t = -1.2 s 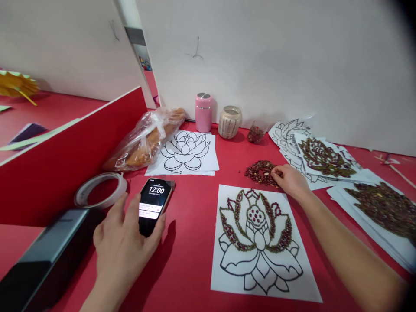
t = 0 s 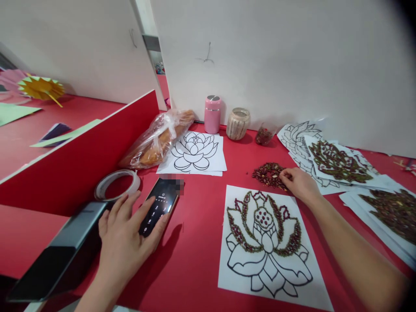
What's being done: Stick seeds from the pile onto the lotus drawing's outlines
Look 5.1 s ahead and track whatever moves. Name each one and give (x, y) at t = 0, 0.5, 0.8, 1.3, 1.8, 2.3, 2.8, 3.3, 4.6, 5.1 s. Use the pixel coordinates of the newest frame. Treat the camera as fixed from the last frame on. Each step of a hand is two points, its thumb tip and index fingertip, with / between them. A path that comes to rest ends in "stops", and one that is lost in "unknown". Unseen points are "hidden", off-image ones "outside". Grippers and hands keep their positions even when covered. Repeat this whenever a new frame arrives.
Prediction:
left hand: (159, 213)/(155, 200) (162, 219)/(156, 209) (162, 222)/(157, 208) (170, 223)/(165, 209) (170, 224)/(163, 208) (191, 241)/(195, 228) (210, 266)/(219, 250) (236, 276)/(241, 259) (161, 245)/(155, 228) (159, 240)/(153, 222)

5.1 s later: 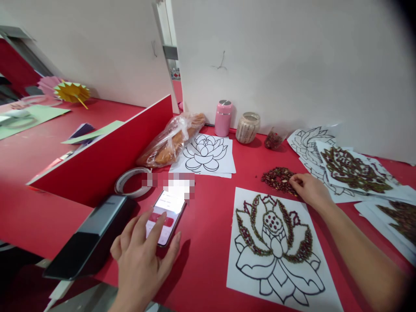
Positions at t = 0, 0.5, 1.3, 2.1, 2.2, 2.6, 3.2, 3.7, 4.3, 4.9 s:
left hand: (173, 234)/(167, 216) (183, 210)/(174, 197) (182, 213)/(175, 199) (185, 214)/(177, 203) (184, 215)/(176, 204) (187, 209)/(180, 193) (181, 211)/(174, 196) (180, 214)/(175, 199) (180, 213)/(174, 196) (181, 210)/(175, 194)
right hand: (292, 181)/(292, 184) (291, 181)/(291, 184) (291, 181)/(292, 183) (291, 182)/(292, 184) (291, 181)/(292, 184) (291, 181)/(292, 184) (291, 180)/(292, 184) (319, 188)/(314, 191) (319, 205)/(312, 215) (310, 207)/(308, 219)

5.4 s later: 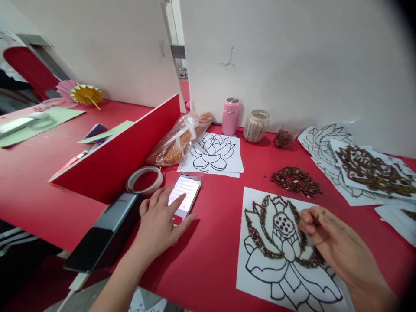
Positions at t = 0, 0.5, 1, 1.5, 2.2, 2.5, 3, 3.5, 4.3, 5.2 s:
left hand: (192, 213)/(185, 196) (189, 214)/(182, 198) (189, 209)/(182, 193) (187, 213)/(180, 197) (192, 206)/(185, 191) (188, 209)/(181, 193) (193, 213)/(187, 195) (188, 226)/(183, 206) (241, 273)/(243, 248) outside
right hand: (319, 214)/(317, 223) (316, 215)/(316, 224) (317, 216)/(317, 225) (315, 216)/(314, 224) (313, 216)/(313, 224) (313, 216)/(310, 223) (311, 215)/(309, 223) (311, 216)/(307, 223) (315, 216)/(315, 225) (322, 219)/(317, 225)

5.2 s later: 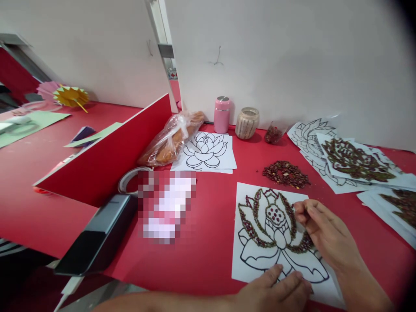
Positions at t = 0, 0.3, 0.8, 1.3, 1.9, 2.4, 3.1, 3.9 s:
left hand: outside/(319, 309) outside/(318, 308) outside/(314, 299) outside/(307, 290) outside/(301, 284) outside/(298, 284) (293, 287)/(298, 281) (296, 293)/(297, 283)
right hand: (308, 207)/(304, 213) (311, 207)/(307, 213) (306, 208)/(304, 213) (300, 216)/(296, 217) (290, 219)/(285, 221) stops

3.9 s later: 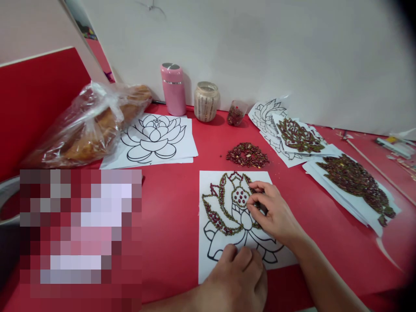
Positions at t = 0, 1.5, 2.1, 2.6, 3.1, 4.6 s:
small dark seed: hidden hidden hidden hidden (254, 157) (250, 194)
left hand: (262, 277)/(262, 266) outside/(262, 262) (264, 290)/(263, 264) unknown
right hand: (252, 206)/(250, 208) (276, 198)/(269, 181) (275, 185)/(269, 176) (266, 157)/(264, 157) (256, 157)/(255, 160) (255, 201)/(253, 205)

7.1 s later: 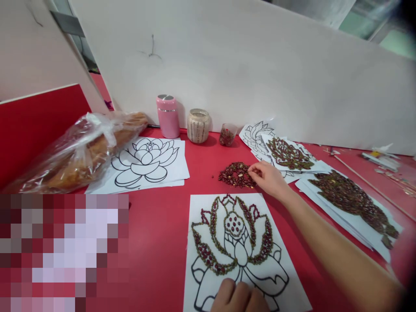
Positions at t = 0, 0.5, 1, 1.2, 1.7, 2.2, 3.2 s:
small dark seed: hidden hidden (241, 171) (246, 170) (253, 216) (248, 224) (243, 221)
right hand: (252, 173)/(250, 174) (245, 173)/(243, 174) (242, 173)/(245, 176) (246, 170)/(249, 174) (257, 219)/(257, 223) (253, 225)/(252, 228) (249, 226)/(248, 234)

